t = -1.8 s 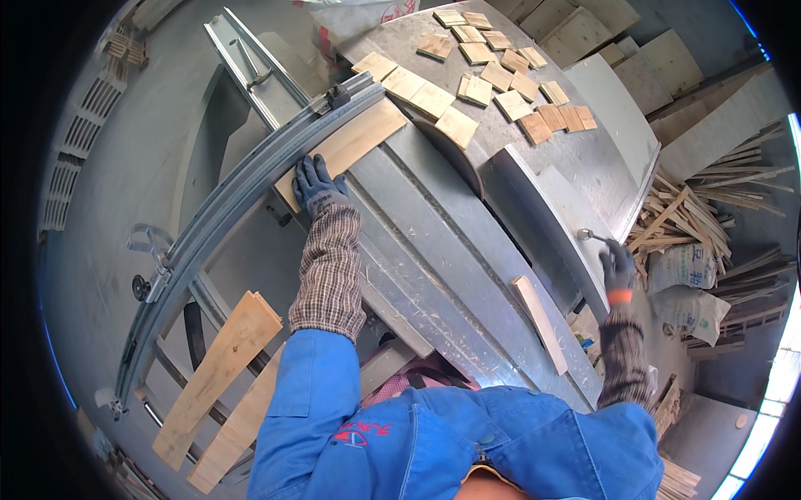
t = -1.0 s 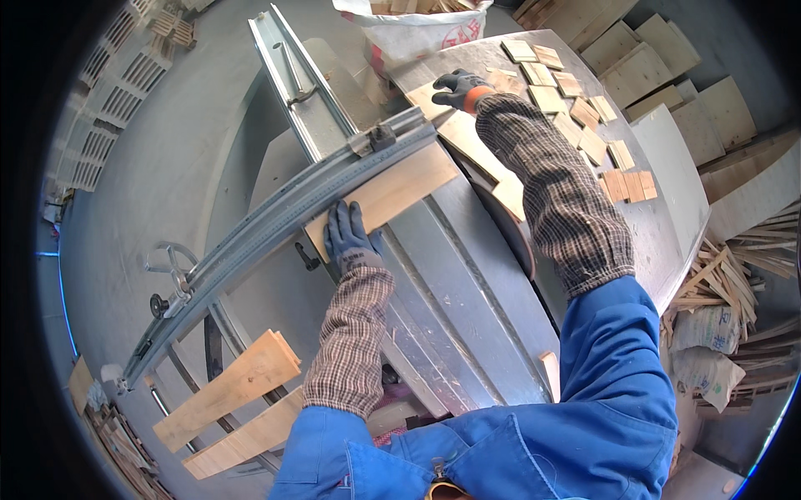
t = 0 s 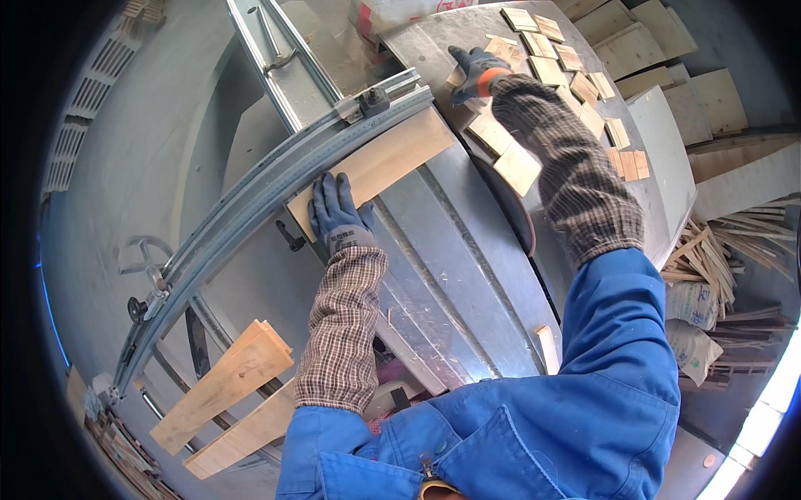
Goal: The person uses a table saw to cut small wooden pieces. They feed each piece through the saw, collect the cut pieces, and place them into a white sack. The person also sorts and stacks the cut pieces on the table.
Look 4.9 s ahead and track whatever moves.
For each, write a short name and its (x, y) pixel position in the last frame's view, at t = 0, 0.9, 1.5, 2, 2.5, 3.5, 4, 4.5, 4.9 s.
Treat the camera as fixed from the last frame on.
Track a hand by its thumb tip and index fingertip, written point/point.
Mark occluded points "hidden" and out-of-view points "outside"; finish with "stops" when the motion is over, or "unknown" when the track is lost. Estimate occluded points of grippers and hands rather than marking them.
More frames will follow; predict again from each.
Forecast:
long plywood board: (373, 166) (379, 165) (381, 164) (380, 165) (372, 155) (434, 261) (596, 405) (614, 434) (604, 439)
square wood block: (517, 169) (517, 169) (517, 169) (533, 177) (646, 242) (606, 457) hidden hidden hidden
bunch of cut wood blocks: (483, 119) (551, 113) (557, 116) (571, 118) stops
left hand: (366, 202)/(342, 175) (365, 203)/(341, 175) (363, 202)/(342, 176) (363, 200)/(344, 174) (350, 198)/(333, 167) (475, 249)/(470, 226) (583, 416)/(583, 408) (604, 448)/(596, 437) (600, 456)/(594, 443)
right hand: (460, 102)/(453, 51) (534, 88)/(537, 63) (553, 114)/(569, 73) (541, 182)/(515, 144) (624, 255)/(647, 216) (598, 450)/(595, 445) (617, 434)/(617, 426) (585, 462)/(599, 441) (583, 461)/(589, 440)

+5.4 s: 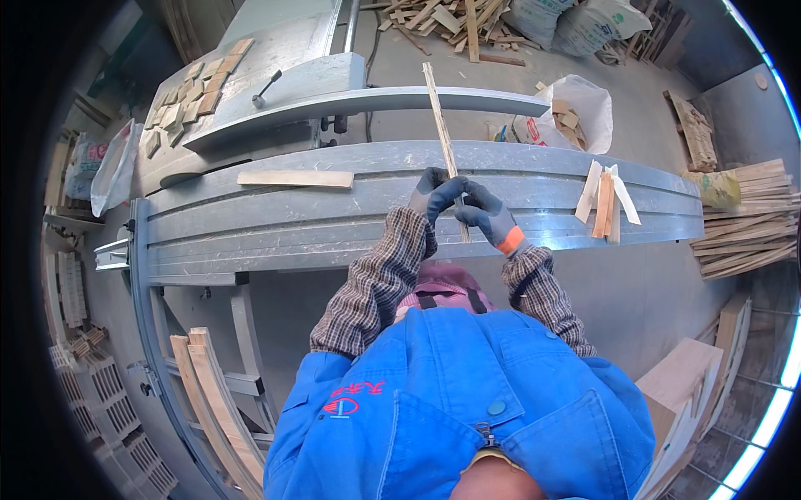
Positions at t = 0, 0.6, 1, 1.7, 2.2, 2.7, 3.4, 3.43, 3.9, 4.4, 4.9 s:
long plywood board: (444, 147) (456, 133) (499, 126) (511, 110) (547, 145) (546, 159) (533, 150) (533, 153) (528, 163) (524, 170) (506, 183)
brown veneer layer: hidden hidden hidden (567, 143) (620, 177) (609, 192) (571, 186) (566, 186) (542, 190) (537, 196) (557, 192)
left hand: (461, 180)/(452, 177) (475, 173)/(466, 149) (518, 165)/(504, 149) (506, 161)/(485, 125) (500, 183)/(511, 142) (491, 187)/(508, 150) (515, 164)/(535, 169) (518, 165)/(537, 170) (533, 188)/(529, 183) (532, 197)/(520, 183) (496, 193)/(492, 194)
right hand: (457, 211)/(457, 185) (475, 205)/(486, 168) (510, 192)/(513, 157) (581, 150)/(566, 148) (634, 174)/(617, 168) (621, 191)/(620, 183) (578, 201)/(572, 195) (571, 202)/(565, 196) (543, 205)/(544, 203) (535, 213)/(541, 214) (556, 205)/(552, 203)

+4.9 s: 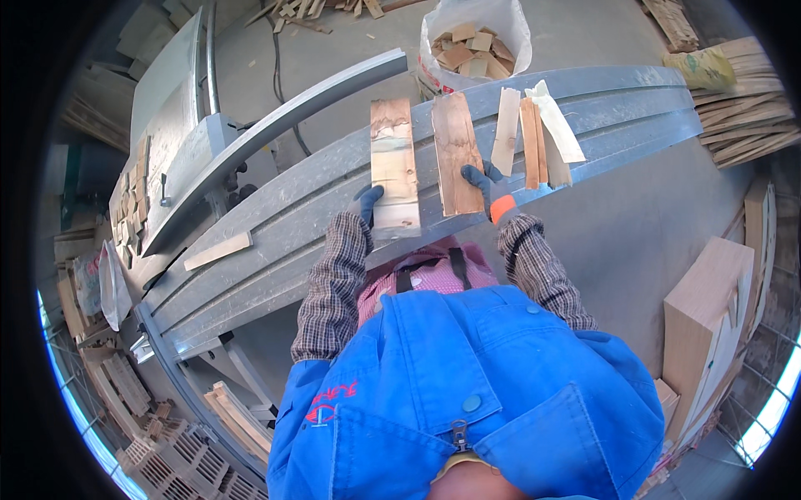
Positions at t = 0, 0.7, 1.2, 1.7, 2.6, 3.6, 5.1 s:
long plywood board: (394, 167) (379, 165) (379, 165) (379, 165) (379, 165) (379, 165) (412, 153)
brown veneer layer: (458, 154) (466, 149) (469, 142) (484, 142) (487, 145) (507, 141) (507, 141)
left hand: (382, 187)/(388, 183) (456, 170)/(465, 164) (463, 181)/(454, 150) (441, 174)/(451, 153) (478, 176)/(486, 159) (448, 161)/(456, 145) (419, 217)/(393, 182)
right hand: (463, 170)/(464, 164) (459, 173)/(454, 168) (481, 149)/(471, 154) (494, 149)/(488, 148) (480, 163)/(491, 152) (464, 151)/(454, 155) (409, 159)/(410, 156)

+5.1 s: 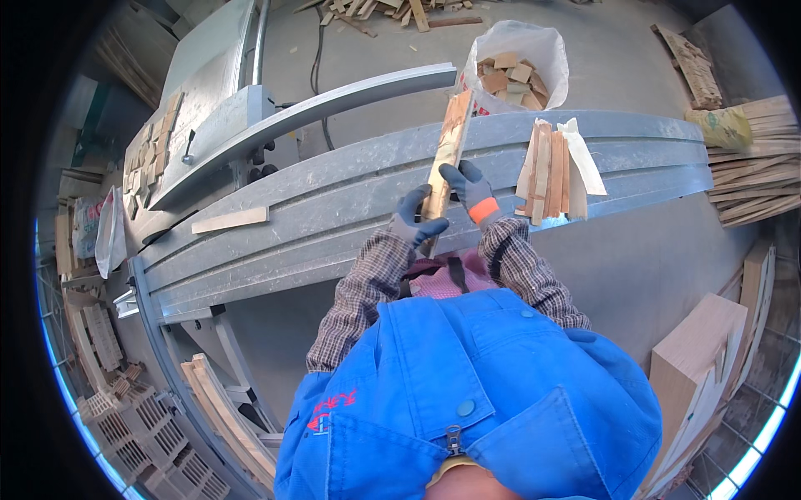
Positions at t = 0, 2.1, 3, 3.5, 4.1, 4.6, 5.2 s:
long plywood board: (447, 162) (431, 148) (365, 263) (374, 268) (378, 259) (355, 270) (380, 244)
left hand: (442, 225)/(422, 188) (386, 214)/(377, 196) (343, 314)/(355, 302) (359, 310)/(372, 295) (352, 289)/(364, 277) (346, 320)/(350, 301) (355, 289)/(368, 267)
right hand: (444, 168)/(443, 166) (477, 98)/(471, 90) (347, 205)/(351, 195) (330, 223)/(311, 214) (328, 226)/(313, 218) (332, 229)/(317, 224) (380, 247)/(381, 234)

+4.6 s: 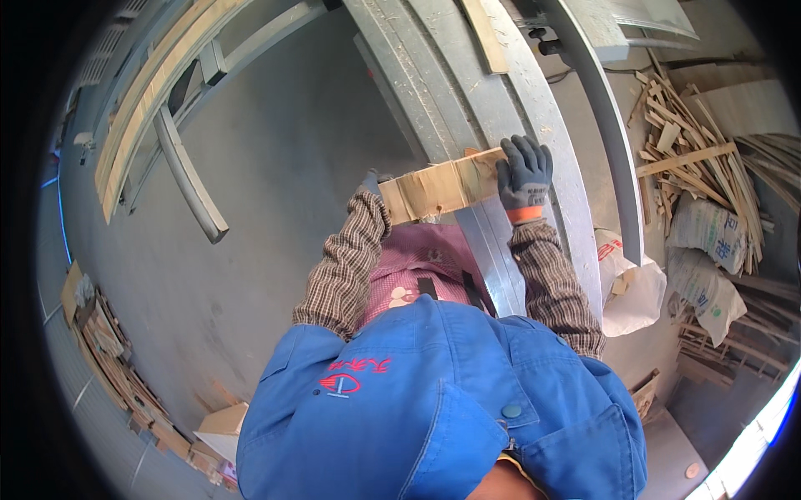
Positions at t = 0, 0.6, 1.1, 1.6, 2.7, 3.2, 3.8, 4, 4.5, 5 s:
long plywood board: (442, 186) (480, 213) (490, 248) (510, 262) (502, 260) (509, 270) (525, 278) (526, 280) (521, 282) (521, 275)
small yellowish veneer piece: hidden hidden hidden (455, 277) (560, 346) stops
left hand: (361, 172)/(385, 170) (417, 189)/(445, 197) (431, 233)/(462, 253) (453, 255)/(478, 266) (450, 257)/(475, 267) (460, 271)/(482, 280) (470, 274)/(485, 281) (472, 275)/(485, 279) (468, 276)/(483, 283) (484, 285)/(491, 279)
right hand: (500, 164)/(504, 144) (482, 219)/(489, 209) (491, 259)/(499, 246) (479, 282)/(490, 270) (518, 308)/(542, 303) (474, 290)/(516, 269) (492, 301)/(528, 288) (496, 304)/(527, 292) (506, 299)/(530, 293) (512, 278)/(502, 267)

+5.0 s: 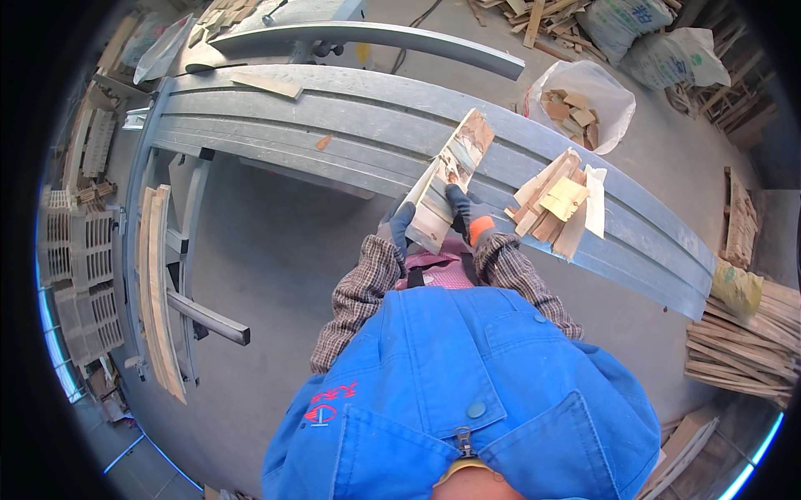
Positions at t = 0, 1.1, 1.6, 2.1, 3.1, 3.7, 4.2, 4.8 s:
long plywood board: (447, 175) (402, 138) (457, 148) (493, 155) (446, 145) (465, 178) (459, 181) (490, 178)
short pale veneer piece: (432, 212) (494, 168) (521, 161) (551, 157) stops
left hand: (407, 203)/(419, 198) (361, 179)/(364, 169) (414, 189)/(419, 178) (466, 147)/(434, 128) (426, 109)/(419, 123) (447, 160)/(460, 157) (453, 176)/(470, 174) (499, 175)/(512, 172)
right hand: (449, 185)/(448, 191) (488, 162)/(492, 158) (508, 172)/(511, 177) (476, 182)/(484, 169) (506, 166)/(524, 138) (496, 110)/(491, 130) (469, 127)/(469, 134) (567, 136)/(556, 148)

